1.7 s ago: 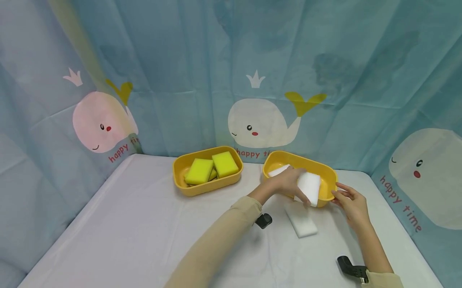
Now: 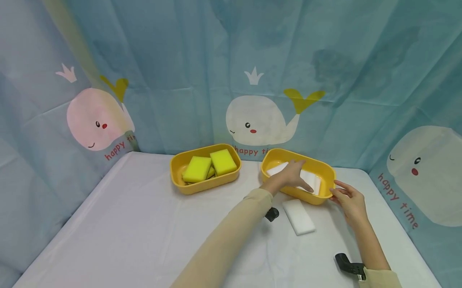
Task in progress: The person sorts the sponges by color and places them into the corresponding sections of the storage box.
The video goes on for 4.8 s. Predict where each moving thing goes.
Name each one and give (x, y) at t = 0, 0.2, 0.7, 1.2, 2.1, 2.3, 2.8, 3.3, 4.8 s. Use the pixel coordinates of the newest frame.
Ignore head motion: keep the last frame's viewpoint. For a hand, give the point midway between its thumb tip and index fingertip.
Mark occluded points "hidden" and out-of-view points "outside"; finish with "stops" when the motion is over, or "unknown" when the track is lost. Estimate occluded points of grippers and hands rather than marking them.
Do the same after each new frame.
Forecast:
white sponge: (299, 217) (299, 217) (299, 217) (299, 217) (299, 217) (299, 217) (300, 221) (301, 224) (298, 202)
left hand: (307, 176) (307, 176) (301, 178) (298, 184) (290, 205) (289, 206) (288, 213) (289, 219) (285, 197)

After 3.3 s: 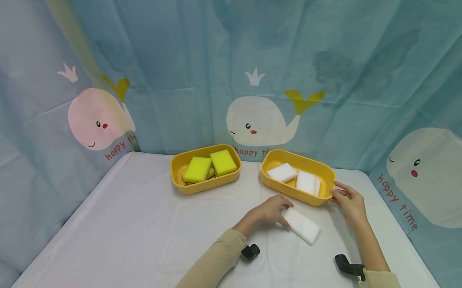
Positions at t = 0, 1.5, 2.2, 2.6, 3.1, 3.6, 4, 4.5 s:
white sponge: (301, 225) (298, 203) (297, 189) (298, 184) (298, 178) (296, 174) (295, 172) (295, 177)
left hand: (289, 220) (285, 198) (284, 184) (286, 180) (286, 174) (284, 170) stops

